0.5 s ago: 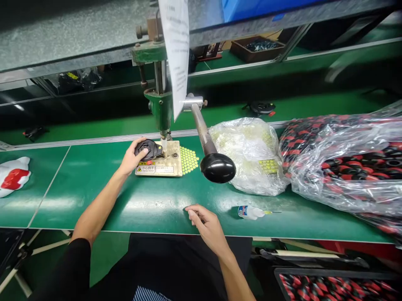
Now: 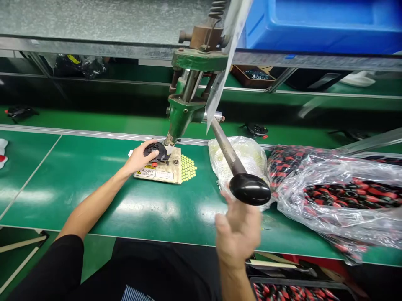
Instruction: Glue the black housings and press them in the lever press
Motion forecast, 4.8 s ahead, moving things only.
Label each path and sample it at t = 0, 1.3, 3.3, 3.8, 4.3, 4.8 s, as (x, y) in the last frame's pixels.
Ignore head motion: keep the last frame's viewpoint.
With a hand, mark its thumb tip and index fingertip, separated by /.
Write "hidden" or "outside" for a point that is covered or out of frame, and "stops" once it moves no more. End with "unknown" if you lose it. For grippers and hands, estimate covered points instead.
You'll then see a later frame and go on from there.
black housing with red button: (156, 152) (156, 153) hidden (186, 129) stops
press lever with black knob: (237, 167) (205, 168) (167, 137) stops
right hand: (215, 211)/(236, 188) (189, 194)/(186, 205) (197, 214)/(192, 220) (195, 214)/(192, 220) (193, 215)/(191, 222) (201, 171)/(202, 164)

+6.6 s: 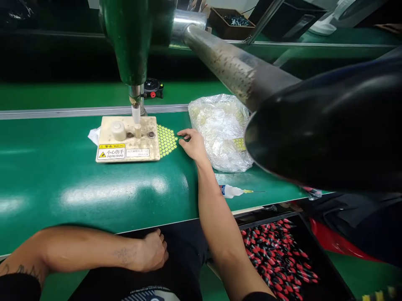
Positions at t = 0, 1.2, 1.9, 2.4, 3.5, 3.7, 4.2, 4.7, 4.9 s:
small yellow-green disc: hidden (156, 146) (146, 155) (145, 130) (138, 127) (137, 127) (128, 126) (117, 126) (117, 126)
left hand: (154, 258)/(162, 253) (159, 257)/(164, 253) (160, 259)/(166, 256) (160, 259)/(164, 260) (163, 266)/(168, 268) (161, 265)/(167, 268) (163, 265)/(164, 265) (167, 253)/(165, 258) (166, 260)/(162, 261)
right hand: (179, 138)/(177, 137) (157, 146)/(157, 144) (148, 157)/(144, 153) (148, 133)/(146, 132) (133, 132)/(140, 126) (135, 133)/(140, 126) (125, 130)/(130, 126) (112, 130)/(119, 125) (112, 131)/(120, 127)

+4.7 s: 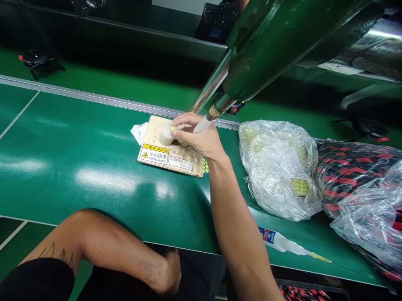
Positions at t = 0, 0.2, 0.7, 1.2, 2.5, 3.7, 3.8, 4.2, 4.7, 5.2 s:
left hand: (168, 268)/(166, 273) (166, 275)/(163, 276) (165, 266)/(163, 270) (166, 268)/(164, 271) (166, 272)/(163, 271) (164, 275)/(163, 273) (164, 276)/(163, 274) (162, 280)/(162, 279) stops

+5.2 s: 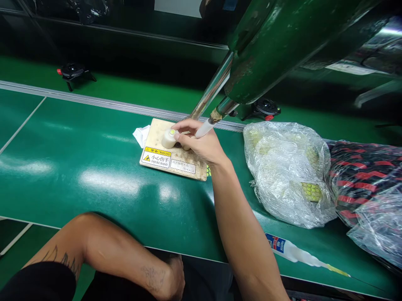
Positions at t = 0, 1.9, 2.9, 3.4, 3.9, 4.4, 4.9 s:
small yellow-green disc: (173, 131) (198, 161) (178, 173) (177, 173) (177, 165) (244, 166) (216, 163)
right hand: (172, 137)/(172, 131) (195, 163)/(197, 162) (176, 173)/(178, 174) (174, 172)/(178, 172) (176, 167)/(179, 169) unknown

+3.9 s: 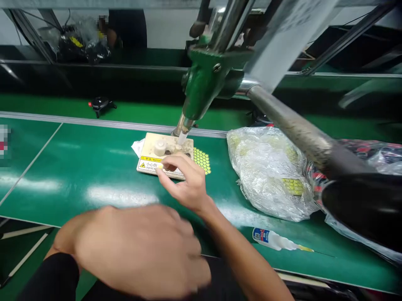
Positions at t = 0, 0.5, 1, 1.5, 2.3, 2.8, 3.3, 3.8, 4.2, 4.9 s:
small yellow-green disc: (160, 166) (175, 156) (170, 158) (169, 158) (167, 159) stops
left hand: (185, 253)/(168, 248) (175, 154)/(169, 156) (169, 161)/(171, 165) (168, 160)/(174, 165) (168, 160)/(169, 168) (164, 159)/(168, 166) stops
right hand: (160, 168)/(161, 168) (169, 161)/(170, 157) (166, 165)/(166, 157) (163, 164)/(167, 159) (161, 165)/(166, 161) (162, 167)/(165, 162) (162, 168)/(165, 163) (160, 170)/(165, 160) (159, 169)/(165, 161) (160, 167)/(164, 162)

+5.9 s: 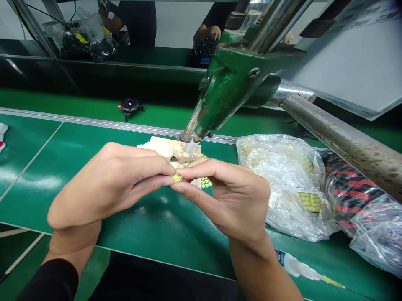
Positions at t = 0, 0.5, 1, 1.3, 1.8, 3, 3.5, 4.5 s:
black housing with red button: (131, 106) (131, 106) (131, 106) (131, 106) (131, 106) (131, 106) (131, 106) (150, 109)
small yellow-green disc: (177, 177) (177, 177) (176, 177) (176, 177) (175, 177) (175, 178) (175, 179) (193, 226)
left hand: (175, 180)/(176, 188) (174, 179)/(173, 186) (173, 179)/(172, 185) (173, 180)/(172, 188) (172, 180)/(171, 187) (174, 180)/(172, 189) (172, 181)/(174, 189) (147, 103)/(144, 104)
right hand: (170, 183)/(174, 180) (170, 185)/(175, 182) (169, 185)/(174, 181) (169, 184)/(174, 181) (169, 185)/(174, 181) (169, 182)/(173, 182) (169, 182)/(173, 182) (196, 233)/(191, 227)

